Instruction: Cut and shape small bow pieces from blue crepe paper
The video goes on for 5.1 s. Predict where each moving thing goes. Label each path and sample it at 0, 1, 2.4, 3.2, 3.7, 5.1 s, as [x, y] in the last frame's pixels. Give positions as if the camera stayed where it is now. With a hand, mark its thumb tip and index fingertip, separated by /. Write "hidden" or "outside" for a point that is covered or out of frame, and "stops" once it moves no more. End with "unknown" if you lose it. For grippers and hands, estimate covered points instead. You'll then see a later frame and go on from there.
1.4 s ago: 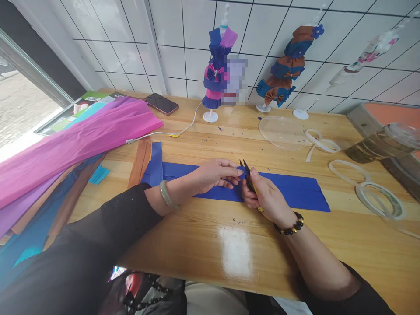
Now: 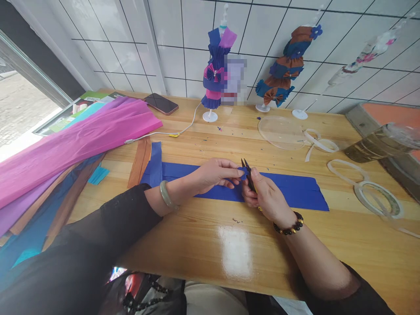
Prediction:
black and yellow thread snips: [250, 178] [250, 177] [255, 175] [260, 170] [256, 173] [264, 170]
left hand: [248, 175]/[243, 178] [245, 175]/[241, 178] [241, 184]/[239, 186] [246, 178]/[242, 181] [244, 185]/[241, 187] [246, 176]/[242, 179]
right hand: [251, 169]/[248, 188] [252, 170]/[248, 188] [240, 182]/[241, 183] [248, 171]/[248, 176] [241, 176]/[242, 180] [248, 173]/[246, 172]

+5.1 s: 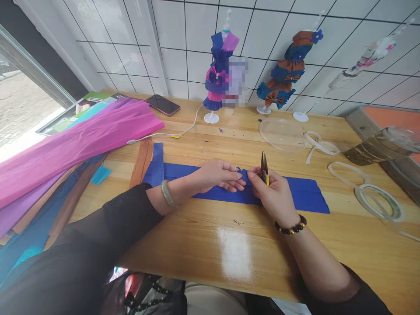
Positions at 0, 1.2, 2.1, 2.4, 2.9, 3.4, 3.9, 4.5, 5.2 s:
black and yellow thread snips: [265, 171] [262, 174] [252, 179] [252, 178] [251, 178] [250, 180] [255, 179] [253, 179] [259, 177]
left hand: [248, 177]/[243, 181] [249, 178]/[243, 179] [245, 169]/[241, 170] [246, 170]/[241, 171] [246, 171]/[242, 172] [240, 175]/[236, 178] [242, 186]/[237, 188] [241, 188]/[239, 189] [235, 184]/[244, 181]
right hand: [249, 174]/[248, 174] [245, 177]/[246, 177] [254, 170]/[246, 184] [254, 169]/[246, 185] [252, 169]/[247, 185] [252, 175]/[246, 190] [244, 183]/[240, 183] [240, 185]/[241, 187] [249, 177]/[250, 191]

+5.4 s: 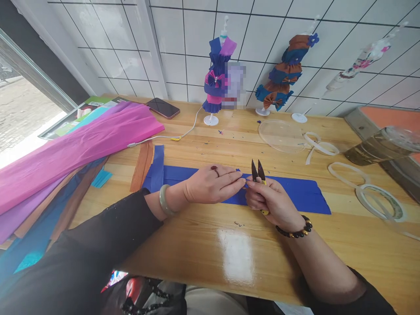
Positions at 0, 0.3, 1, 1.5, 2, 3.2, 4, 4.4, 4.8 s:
black and yellow thread snips: [260, 178] [265, 177] [259, 176] [255, 179] [256, 179] [305, 142] [223, 168] [250, 165] [266, 153]
small blue crepe paper flower cutout: [245, 179] [244, 178] [239, 177] [239, 177] [238, 176] [222, 160] [210, 151] [216, 155] [218, 155]
left hand: [235, 187]/[244, 187] [234, 176]/[243, 167] [238, 178]/[243, 164] [237, 179]/[243, 165] [236, 176]/[241, 162] [221, 159]/[221, 151] [210, 152]/[206, 148] [216, 155]/[214, 152] [218, 155]/[216, 153]
right hand: [248, 181]/[254, 191] [251, 180]/[251, 184] [248, 177]/[247, 186] [241, 187]/[241, 184] [242, 185]/[242, 181] [283, 151]/[293, 152] [232, 172]/[231, 163] [261, 165]/[260, 156] [270, 158]/[268, 150]

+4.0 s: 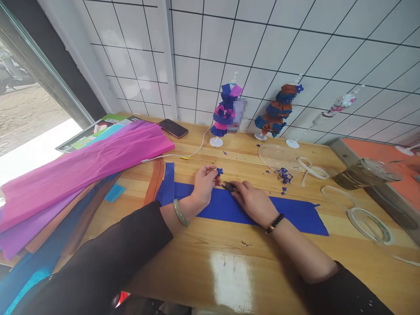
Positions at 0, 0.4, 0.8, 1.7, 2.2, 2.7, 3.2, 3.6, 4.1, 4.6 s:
black and yellow thread snips: [230, 187] [253, 185] [267, 174] [278, 181] stops
small blue crepe paper flower cutout: [219, 171] [225, 175] [227, 176] [237, 188] [239, 189] [238, 185] [237, 182] [239, 182] [237, 183] [236, 180]
left hand: [220, 172]/[216, 168] [225, 175]/[223, 172] [227, 176]/[224, 173] [237, 187]/[238, 180] [233, 193]/[245, 185] [237, 186]/[239, 186] [238, 184]/[236, 186] [236, 180]/[237, 182] [239, 183]/[235, 188] [236, 181]/[232, 186]
right hand: [238, 191]/[237, 183] [264, 185]/[262, 177] [272, 179]/[269, 172] [237, 186]/[234, 177] [241, 186]/[237, 179] [245, 180]/[236, 180] [239, 184]/[238, 185] [243, 182]/[243, 188] [241, 183]/[239, 187] [236, 189]/[236, 179]

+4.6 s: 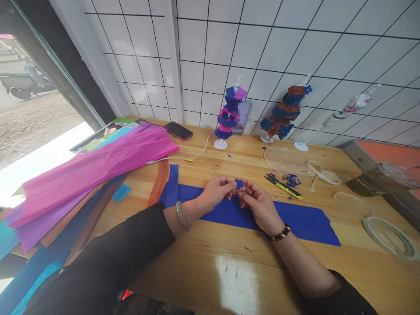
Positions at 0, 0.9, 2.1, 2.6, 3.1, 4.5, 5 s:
black and yellow thread snips: [283, 186] [283, 186] [278, 178] [274, 182] [268, 188] [261, 190] [249, 192]
small blue crepe paper flower cutout: [239, 184] [241, 189] [238, 185] [237, 186] [238, 186] [242, 197] [242, 188]
left hand: [239, 184]/[235, 190] [243, 192]/[242, 193] [241, 186]/[237, 188] [238, 186]/[237, 187] [239, 186]/[237, 188] [246, 203]/[241, 200] [242, 189]/[242, 189]
right hand: [238, 193]/[240, 183] [242, 192]/[244, 177] [283, 182]/[280, 178] unknown

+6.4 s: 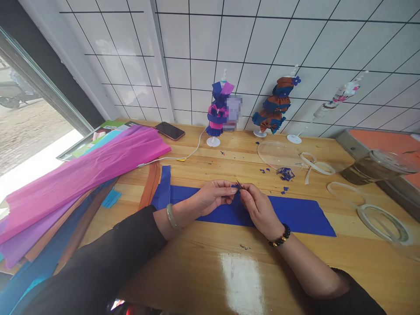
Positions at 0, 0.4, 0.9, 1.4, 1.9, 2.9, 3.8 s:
black and yellow thread snips: [241, 188] [246, 187] [263, 176] [271, 179] stops
small blue crepe paper flower cutout: [236, 188] [237, 188] [235, 190] [234, 191] [236, 191] [236, 189] [238, 199]
mini mannequin in pink and blue paper dress: [219, 112] [219, 112] [219, 112] [219, 112] [219, 112] [213, 113] [226, 127]
left hand: [237, 191]/[236, 192] [237, 191]/[235, 192] [239, 192]/[235, 190] [238, 196]/[235, 179] [240, 195]/[236, 177] [235, 194]/[235, 178] [242, 207]/[246, 197]
right hand: [241, 192]/[236, 192] [247, 187]/[243, 193] [257, 181]/[258, 173] [236, 191]/[236, 184] [238, 189]/[239, 183] [228, 74]/[232, 81] [242, 85]/[242, 93]

